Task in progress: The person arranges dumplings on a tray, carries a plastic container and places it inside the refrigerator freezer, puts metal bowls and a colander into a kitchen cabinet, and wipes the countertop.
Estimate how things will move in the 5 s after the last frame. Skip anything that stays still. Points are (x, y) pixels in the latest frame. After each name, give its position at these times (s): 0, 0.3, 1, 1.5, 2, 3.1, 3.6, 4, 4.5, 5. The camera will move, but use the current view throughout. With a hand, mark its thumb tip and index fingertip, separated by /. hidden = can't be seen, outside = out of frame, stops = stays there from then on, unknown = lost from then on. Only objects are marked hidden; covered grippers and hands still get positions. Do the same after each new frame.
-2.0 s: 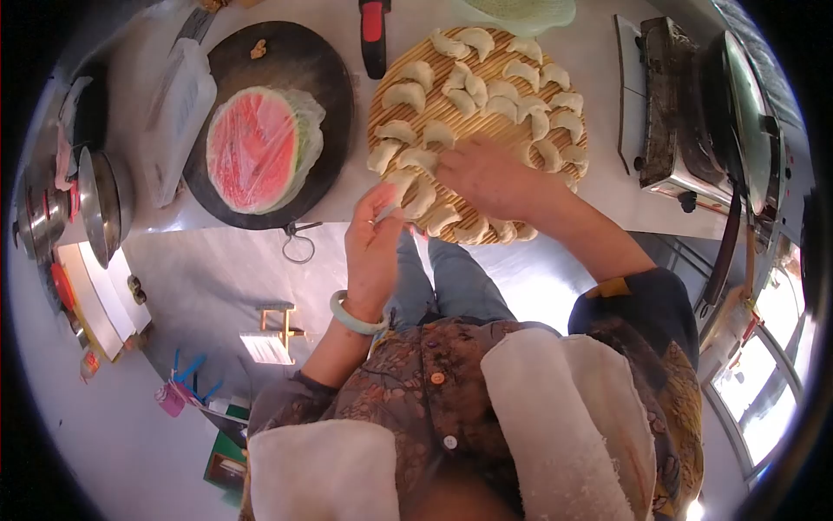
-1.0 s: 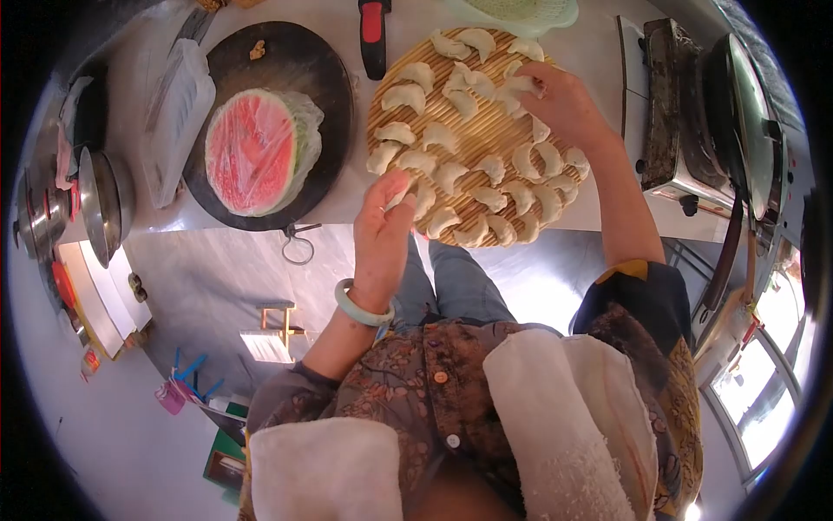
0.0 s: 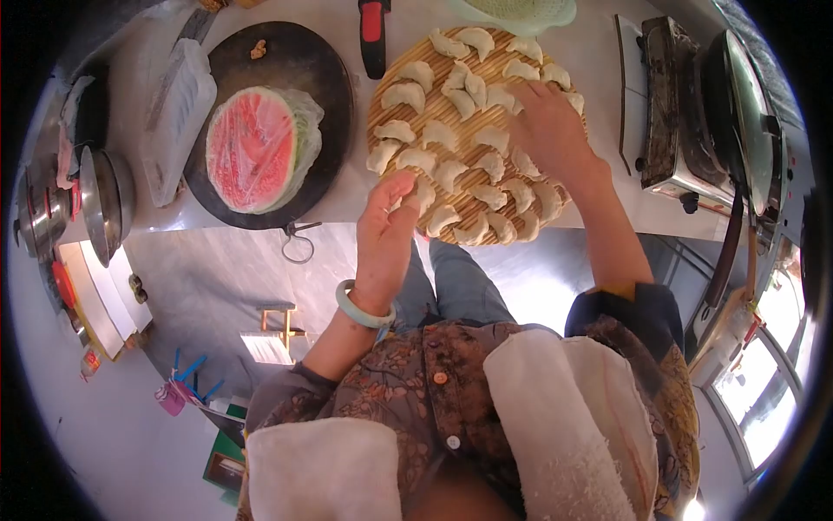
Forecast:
white dumpling: (401, 197) (404, 200) hidden hidden hidden (422, 183) (400, 186) (408, 194) (395, 203) (393, 205)
white dumpling: (522, 69) (522, 69) (508, 57) (489, 68) hidden (488, 70) stops
white dumpling: (459, 102) (459, 102) (459, 102) (459, 102) (459, 102) (457, 98) (480, 91) (483, 106) (458, 103) (458, 107)
left hand: (414, 205)/(409, 176) (418, 205)/(413, 178) (418, 205)/(413, 179) (411, 213)/(408, 188) (414, 216)/(411, 189) (420, 190)/(426, 168) (397, 194)/(404, 174) (406, 198)/(410, 178) (393, 207)/(398, 185) (391, 211)/(397, 189)
right hand: (513, 121)/(512, 99) (508, 110)/(502, 88) (509, 69)/(514, 50) (493, 77)/(494, 58) (474, 86)/(476, 69) (452, 108)/(474, 96) (486, 81)/(483, 79) (481, 109)/(487, 103) (477, 113)/(488, 91) (460, 120)/(471, 94)

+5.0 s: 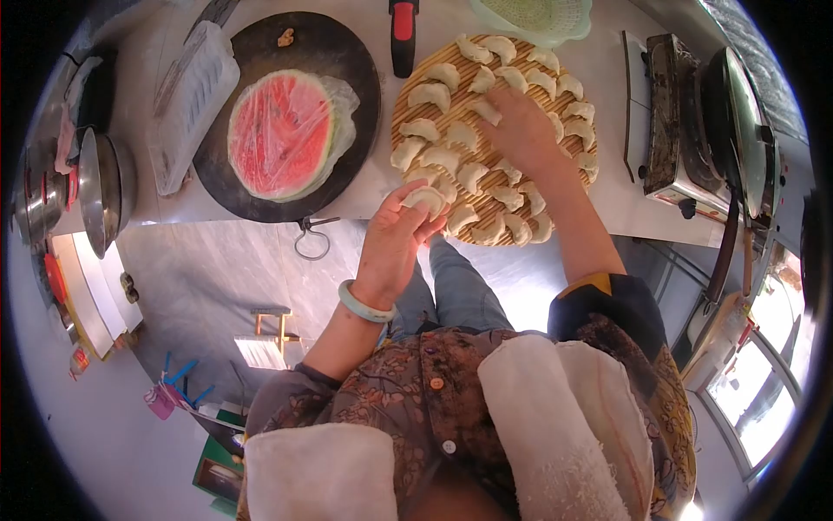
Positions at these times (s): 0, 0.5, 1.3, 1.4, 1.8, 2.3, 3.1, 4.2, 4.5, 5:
white dumpling: (423, 199) (421, 201) (421, 206) (421, 207) (421, 212) (428, 215) (422, 212) (497, 182) (505, 159) (517, 121)
left hand: (423, 204)/(426, 184) (419, 206)/(424, 187) (418, 211)/(423, 193) (418, 213)/(423, 194) (419, 216)/(422, 198) (425, 219)/(429, 200) (420, 216)/(425, 197) (503, 205)/(496, 176) (543, 126)/(548, 100) (546, 108)/(542, 96)
right hand: (486, 122)/(496, 98) (484, 114)/(487, 104) (488, 117)/(490, 101) (488, 119)/(491, 104) (491, 130)/(491, 113) (482, 84)/(495, 74) (476, 84)/(487, 73) (516, 197)/(515, 183) (558, 190)/(558, 177) (570, 216)/(567, 206)

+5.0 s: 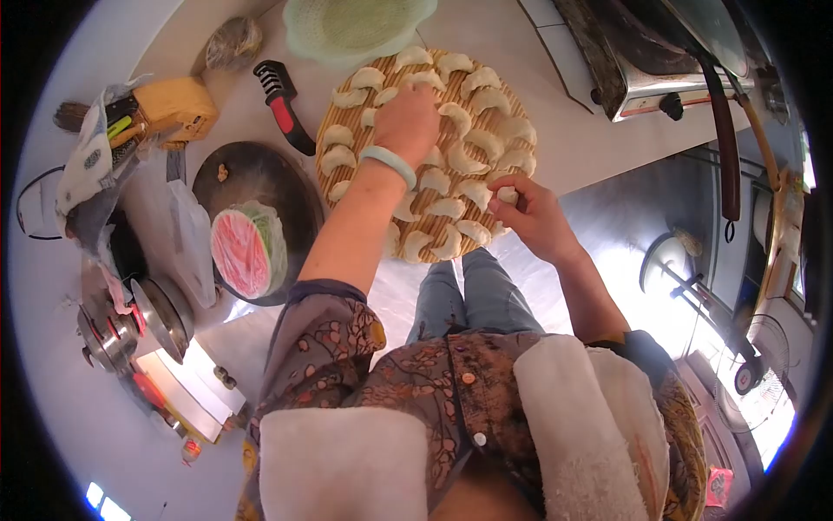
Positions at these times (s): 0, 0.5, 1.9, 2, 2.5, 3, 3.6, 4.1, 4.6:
clear plastic container: (190, 241) (190, 241) (190, 241) (190, 241) (190, 241) (190, 241) (190, 241) (186, 243) (158, 292)
white dumpling: (377, 157) (369, 118) hidden hidden hidden hidden hidden hidden hidden
left hand: (429, 108)/(423, 97) (384, 108)/(377, 97) (418, 173)/(406, 159) (417, 178)/(405, 163) (357, 341)/(354, 337) (327, 418)/(311, 414) (199, 323)/(211, 311) (212, 282)/(210, 279) (197, 339)/(194, 338)
right hand: (494, 204)/(494, 193) (495, 185)/(496, 170) (485, 176)/(487, 161) (479, 181)/(479, 165) (519, 301)/(528, 304) (548, 295)/(555, 293) (542, 322)/(545, 321) (430, 370)/(436, 367) (436, 415)/(438, 410)

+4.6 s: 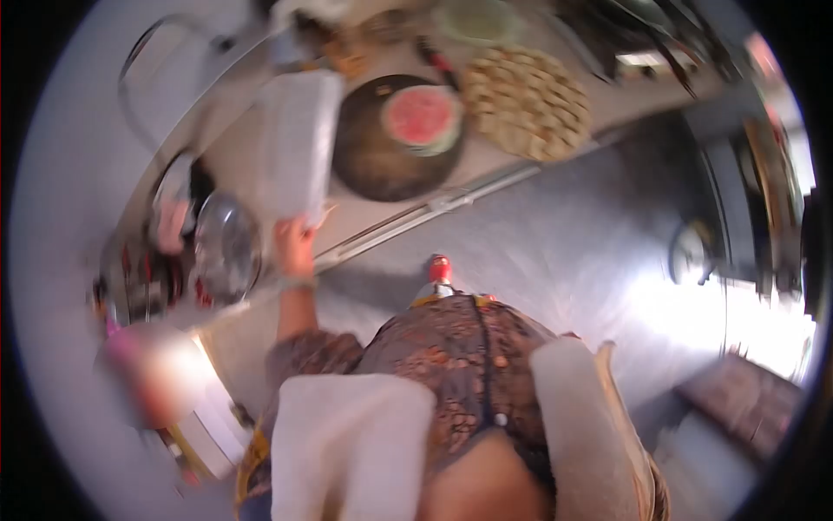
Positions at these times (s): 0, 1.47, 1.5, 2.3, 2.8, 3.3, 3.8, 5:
clear plastic container: (299, 146) (651, 402) (651, 409) (662, 489) (653, 516) outside outside outside
left hand: (306, 229)/(304, 226) (658, 363)/(661, 359) (658, 370)/(661, 367) (683, 458)/(680, 455) (681, 485)/(678, 481) (674, 513)/(669, 512) outside outside
right hand: (555, 340)/(554, 338) (626, 441)/(625, 435) (628, 446)/(626, 441) (634, 504)/(629, 507) outside outside outside outside

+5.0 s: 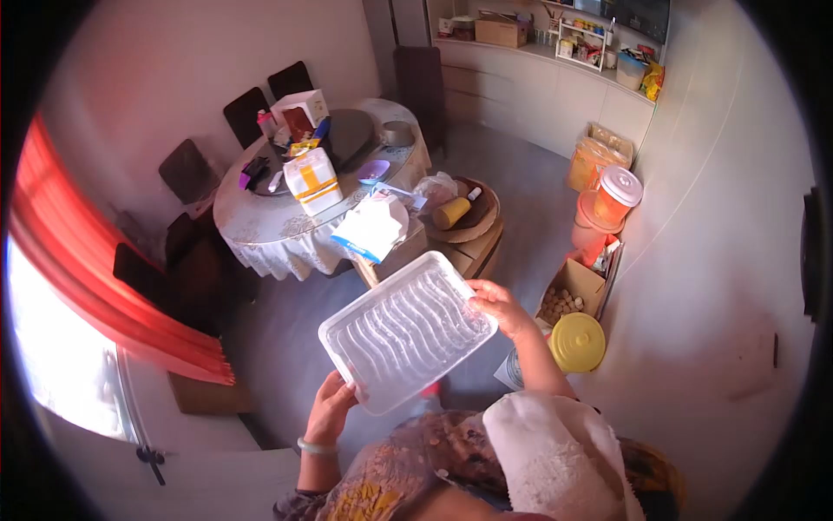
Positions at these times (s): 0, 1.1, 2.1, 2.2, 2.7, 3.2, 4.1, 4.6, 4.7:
clear plastic container: (407, 332) (523, 116) (503, 60) (499, 58) (485, 44) (450, 37) (407, 50) stops
freezer door: hidden (413, 31) (413, 31) (413, 31) (413, 31) (413, 31) (413, 31) (389, 21) (387, 21)
left hand: (351, 383)/(354, 369) (498, 121)/(497, 125) (489, 61)/(489, 65) (484, 58)/(485, 62) (465, 45)/(470, 47) (430, 37)/(432, 39) (399, 31)/(396, 30) stops
right hand: (472, 299)/(464, 285) (560, 116)/(555, 115) (532, 59)/(530, 60) (525, 57)/(524, 55) (499, 43)/(499, 38) (464, 38)/(462, 33) (421, 47)/(420, 45) stops

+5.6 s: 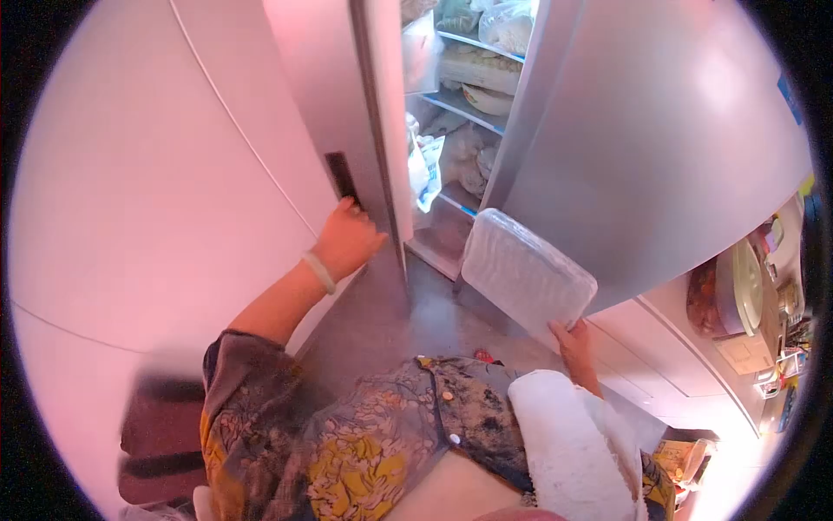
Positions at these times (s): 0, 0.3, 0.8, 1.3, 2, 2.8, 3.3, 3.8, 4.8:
clear plastic container: (527, 277) (498, 231) (495, 113) (484, 85) (494, 77) (482, 75) (481, 84) (488, 82) (475, 93)
freezer door: (349, 143) (324, 140) (334, 120) (314, 88) stops
left hand: (381, 239)/(361, 239) (346, 236)/(333, 227) (334, 227)/(327, 213) (442, 207)/(436, 195) (469, 82)/(465, 85) (457, 87)/(457, 87) (451, 92)/(460, 88) (461, 87)/(468, 85) (458, 114)/(472, 112)
right hand: (552, 324)/(558, 311) (522, 267)/(526, 253) (501, 139)/(503, 135) (499, 103)/(497, 100) (517, 86)/(513, 88) (512, 96)/(516, 91) (499, 110)/(510, 106) (508, 104)/(516, 102) (500, 160)/(506, 130)

